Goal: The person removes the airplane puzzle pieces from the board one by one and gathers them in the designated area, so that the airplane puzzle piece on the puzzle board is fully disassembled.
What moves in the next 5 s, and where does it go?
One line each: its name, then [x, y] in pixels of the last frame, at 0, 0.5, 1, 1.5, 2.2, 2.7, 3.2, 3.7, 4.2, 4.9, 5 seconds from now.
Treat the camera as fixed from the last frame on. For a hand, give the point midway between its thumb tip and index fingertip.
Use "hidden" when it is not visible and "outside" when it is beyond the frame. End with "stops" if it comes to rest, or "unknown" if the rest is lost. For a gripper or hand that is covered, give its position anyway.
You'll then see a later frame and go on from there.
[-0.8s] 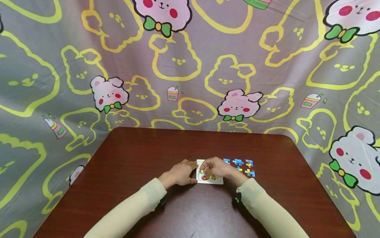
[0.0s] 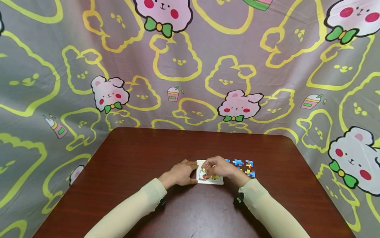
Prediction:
white puzzle piece with red and yellow: [204, 175] [211, 175] [219, 177] [227, 179] [229, 180] stops
right hand: [204, 171] [211, 172] [220, 173] [227, 175] [228, 176] [229, 176] [225, 175] [218, 176] [212, 176] stops

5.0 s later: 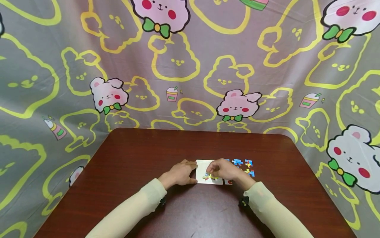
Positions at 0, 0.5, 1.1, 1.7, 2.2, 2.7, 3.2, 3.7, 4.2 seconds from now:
yellow, orange and white puzzle piece: [209, 177] [209, 177] [209, 177] [210, 177] [218, 176] [227, 176] [234, 179] [239, 181] [239, 182]
right hand: [210, 176] [210, 176] [209, 176] [210, 173] [218, 173] [226, 173] [234, 175] [238, 178] [238, 177]

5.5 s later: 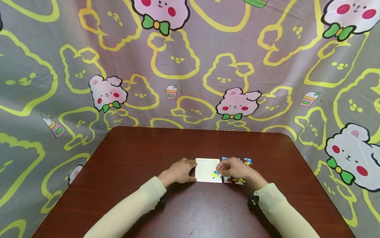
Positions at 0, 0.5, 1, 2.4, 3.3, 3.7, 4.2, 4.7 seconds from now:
blue, yellow and white puzzle piece: [216, 175] [215, 176] [215, 174] [215, 174] [228, 173] [239, 175] [246, 178] [251, 179]
right hand: [219, 173] [216, 174] [215, 174] [216, 172] [230, 171] [239, 172] [246, 174] [251, 175]

